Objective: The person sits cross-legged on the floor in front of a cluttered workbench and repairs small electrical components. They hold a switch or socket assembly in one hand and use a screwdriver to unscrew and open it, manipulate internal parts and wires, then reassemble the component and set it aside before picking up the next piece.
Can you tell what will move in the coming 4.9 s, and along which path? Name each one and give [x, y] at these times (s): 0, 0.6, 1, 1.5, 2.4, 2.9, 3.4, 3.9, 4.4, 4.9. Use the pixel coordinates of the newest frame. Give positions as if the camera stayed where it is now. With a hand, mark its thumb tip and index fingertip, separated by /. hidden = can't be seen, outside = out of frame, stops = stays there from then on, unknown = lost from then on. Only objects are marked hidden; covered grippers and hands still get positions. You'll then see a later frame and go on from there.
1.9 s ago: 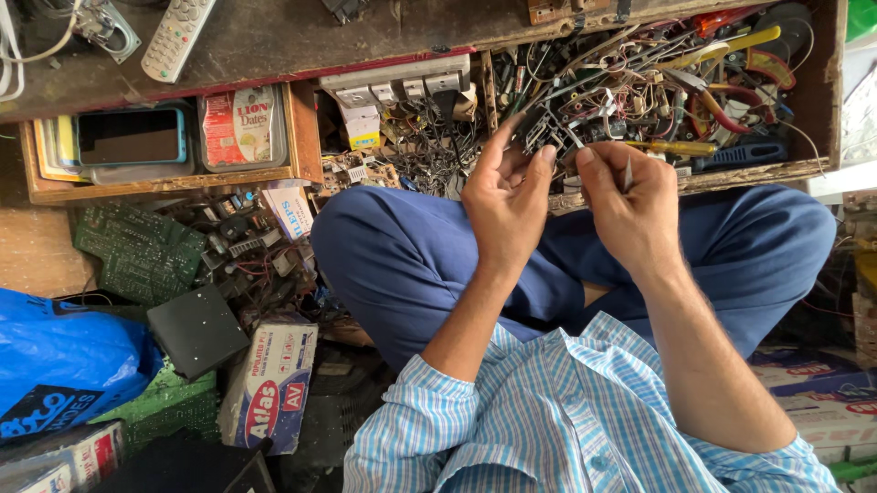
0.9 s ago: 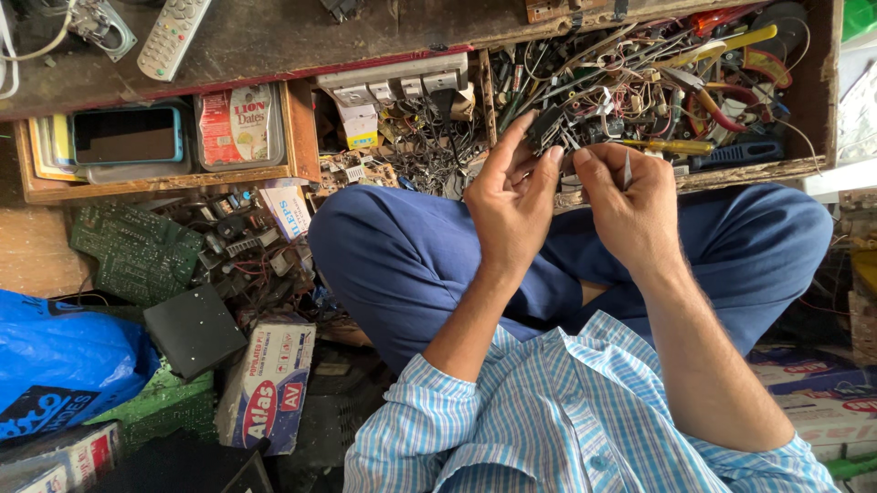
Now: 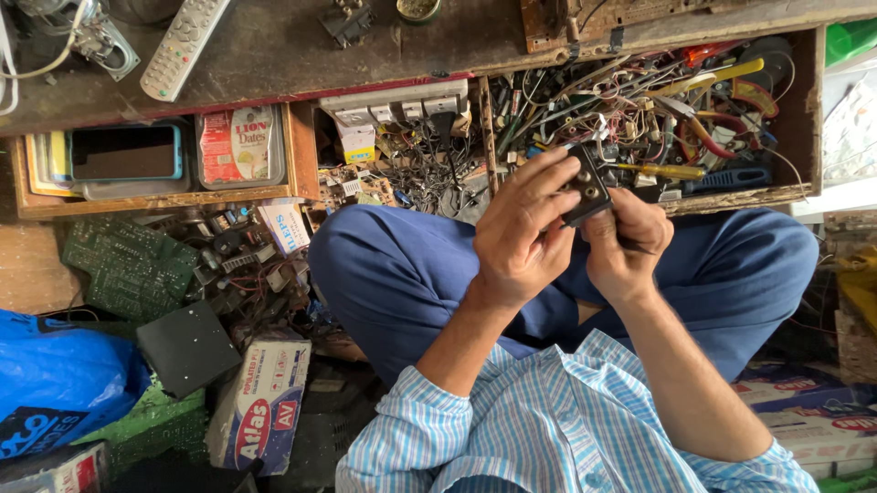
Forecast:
black four-jack AV socket block: [585, 183] [507, 100] [513, 100] [484, 113] [511, 112] [512, 113] [513, 113] [517, 117] [534, 125] [547, 127]
thin metal tweezers: [571, 139] [557, 115] [553, 120] [501, 135] [562, 130] [560, 132] [534, 138] [557, 134] hidden hidden
left hand: [572, 202]/[570, 190] [497, 114]/[494, 83] [501, 114]/[494, 88] [483, 116]/[468, 94] [498, 127]/[491, 92] [496, 130]/[492, 94] [497, 131]/[492, 96] [503, 128]/[500, 97] [517, 137]/[521, 124] [538, 148]/[539, 134]
right hand: [590, 195]/[584, 195] [524, 118]/[522, 133] [520, 116]/[518, 137] [488, 137]/[484, 157] [527, 129]/[529, 155] [529, 130]/[534, 155] [524, 122]/[522, 138] [527, 130]/[536, 154] [528, 148]/[525, 145] [530, 146]/[527, 144]

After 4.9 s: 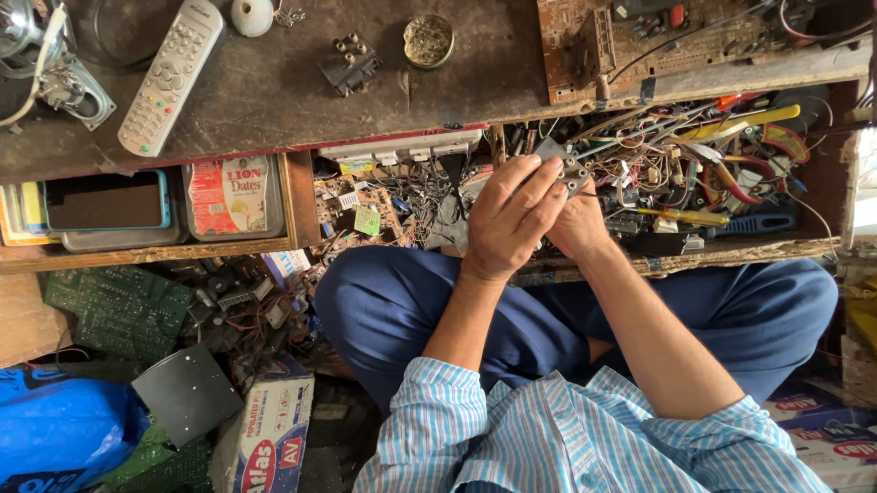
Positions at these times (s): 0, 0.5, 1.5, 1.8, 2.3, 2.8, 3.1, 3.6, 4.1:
black four-jack AV socket block: [563, 167] [585, 196] [554, 243] [558, 227] [511, 137] [515, 146] [524, 153] stops
thin metal tweezers: hidden hidden hidden hidden hidden [543, 164] [564, 171] [555, 168] [554, 165]
left hand: [556, 197]/[559, 185] [585, 231]/[597, 221] [555, 252]/[583, 225] [545, 243]/[568, 233] [493, 147]/[494, 117] [499, 154]/[497, 128] [504, 148]/[503, 150] stops
right hand: [543, 180]/[539, 178] [559, 204]/[554, 196] [545, 242]/[509, 218] [550, 221]/[533, 214] [521, 154]/[508, 166] [530, 160]/[528, 165] [534, 162]/[532, 188] [536, 157]/[542, 186] [539, 156]/[546, 184]

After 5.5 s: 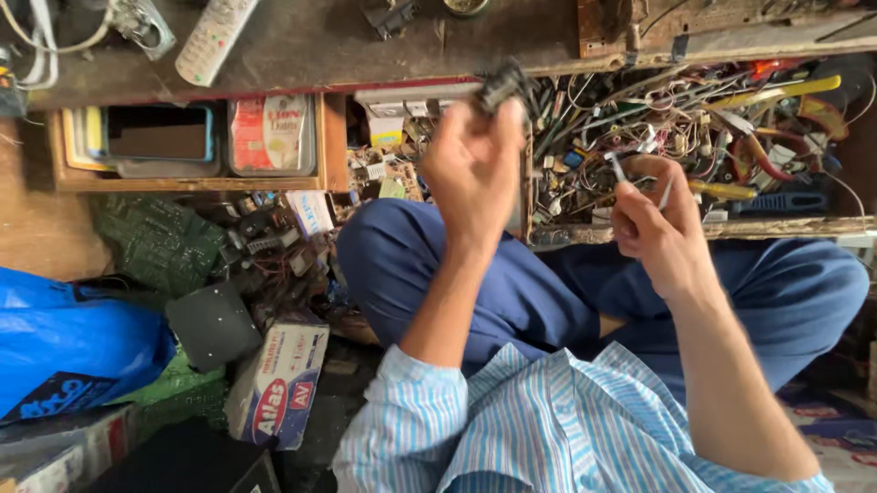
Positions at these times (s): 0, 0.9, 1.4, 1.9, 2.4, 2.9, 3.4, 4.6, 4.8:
black four-jack AV socket block: [503, 90] [547, 176] [511, 179] [521, 182] [552, 179] [548, 171] [564, 165] [559, 187] [560, 191]
thin metal tweezers: [628, 181] [593, 178] [562, 215] [559, 232] [567, 223] [571, 228] [597, 222] [648, 213] [637, 232]
left hand: [507, 115]/[496, 99] [505, 166]/[522, 161] [479, 156]/[521, 141] [492, 170]/[525, 140] [542, 172]/[558, 169] [546, 175]/[558, 157] [550, 175]/[561, 164] [493, 146]/[578, 155] [494, 145]/[584, 156]
right hand: [624, 193]/[625, 182] [558, 194]/[596, 169] [563, 223]/[570, 209] [541, 227]/[543, 213] [547, 215]/[530, 221] [557, 213]/[556, 190] [592, 186]/[596, 177] [622, 201]/[627, 196] [622, 218]/[616, 206]

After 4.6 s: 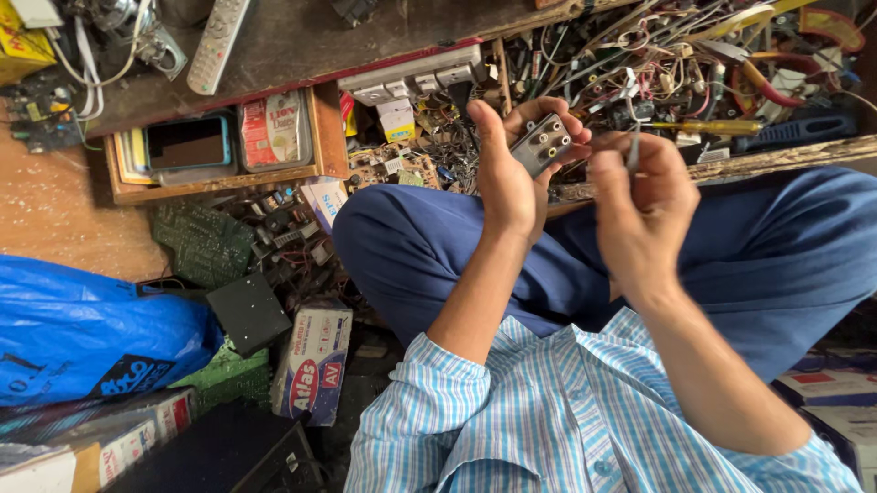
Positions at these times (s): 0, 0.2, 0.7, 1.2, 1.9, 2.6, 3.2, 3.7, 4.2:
black four-jack AV socket block: [541, 144] [542, 147] [551, 149] [558, 145] [575, 157] [570, 151] [560, 146] [566, 143] [587, 137]
thin metal tweezers: [632, 156] [624, 178] [596, 189] [595, 163] [627, 165] [664, 167] [609, 201] [605, 195] [609, 203]
left hand: [469, 111]/[559, 109] [467, 109]/[566, 110] [484, 126]/[573, 119] [522, 141]/[559, 113] [504, 111]/[571, 117] [518, 86]/[600, 125] [495, 78]/[587, 112] [502, 87]/[592, 102] [570, 114]/[596, 107]
right hand: [603, 148]/[608, 142] [605, 165]/[600, 154] [571, 174]/[574, 167] [563, 180]/[580, 152] [590, 191]/[594, 129] [648, 138]/[633, 134] [589, 182]/[591, 174] [592, 184]/[587, 175] [591, 182]/[589, 163]

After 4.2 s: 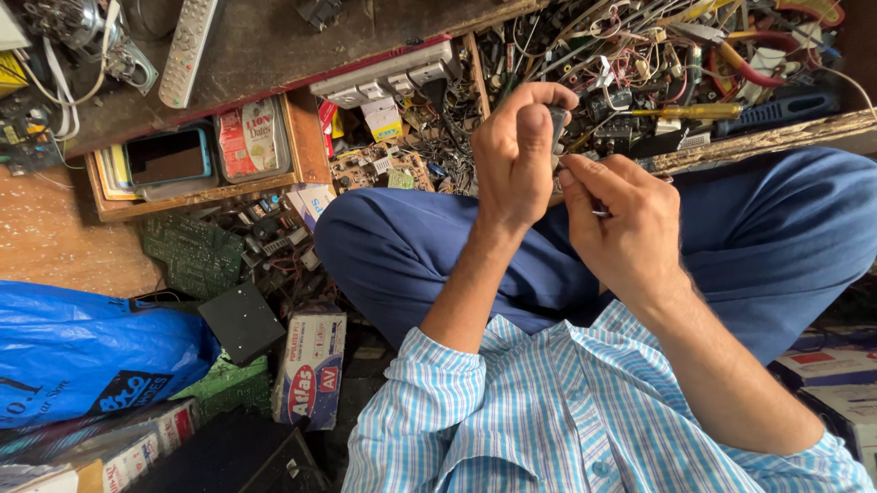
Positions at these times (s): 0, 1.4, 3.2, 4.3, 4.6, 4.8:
black four-jack AV socket block: [558, 130] [559, 139] [559, 217] [615, 133] [617, 122] [620, 123]
thin metal tweezers: [586, 196] [572, 276] hidden [671, 184] [686, 182] [676, 195]
left hand: [535, 109]/[568, 97] [504, 109]/[569, 122] [513, 139]/[584, 176] [570, 30]/[639, 122] [560, 15]/[653, 99] [559, 21]/[656, 98]
right hand: [566, 175]/[564, 156] [584, 172]/[594, 198] outside [627, 161]/[636, 148] [651, 139]/[660, 131] [666, 137]/[663, 129]

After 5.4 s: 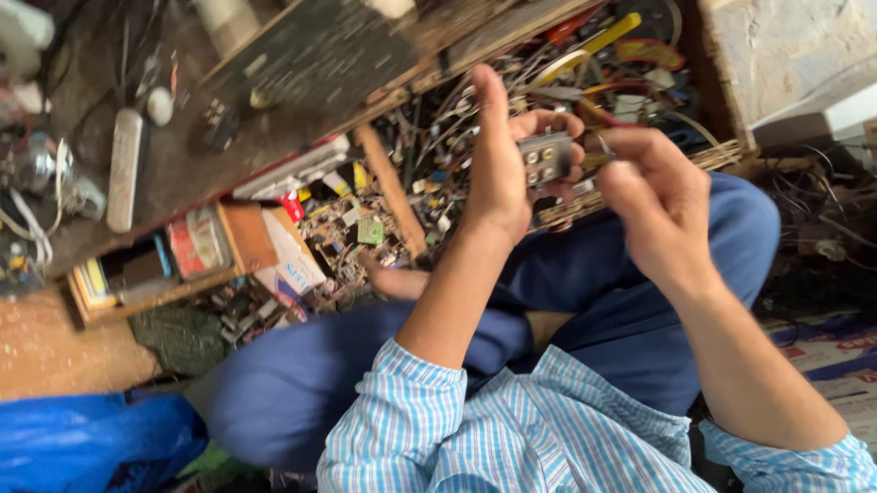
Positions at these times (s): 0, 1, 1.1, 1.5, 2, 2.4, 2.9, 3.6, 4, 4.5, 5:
black four-jack AV socket block: [544, 160] [523, 184] [504, 191] [428, 201] [428, 172] [440, 178] [441, 174] [429, 174] [446, 172] [457, 190] [447, 195]
thin metal tweezers: [615, 159] [626, 226] [611, 225] [511, 251] [498, 208] [478, 212] [499, 207] [467, 231] [483, 236] [526, 230] [506, 252]
left hand: [473, 79]/[572, 134] [459, 91]/[554, 156] [435, 100]/[537, 161] [341, 128]/[458, 167] [351, 114]/[455, 142] [365, 126]/[469, 151] [385, 140]/[472, 156] [362, 131]/[458, 154] [377, 147]/[476, 163] [376, 153]/[470, 160] [359, 180]/[464, 155]
right hand: [625, 159]/[600, 151] [684, 159]/[586, 160] [655, 156]/[572, 165] [563, 163]/[483, 205] [483, 209]/[484, 198] [461, 208]/[457, 200] [469, 215]/[479, 220] [453, 198]/[445, 188] [468, 196]/[466, 184] [506, 222]/[512, 209] [482, 234]/[485, 226]

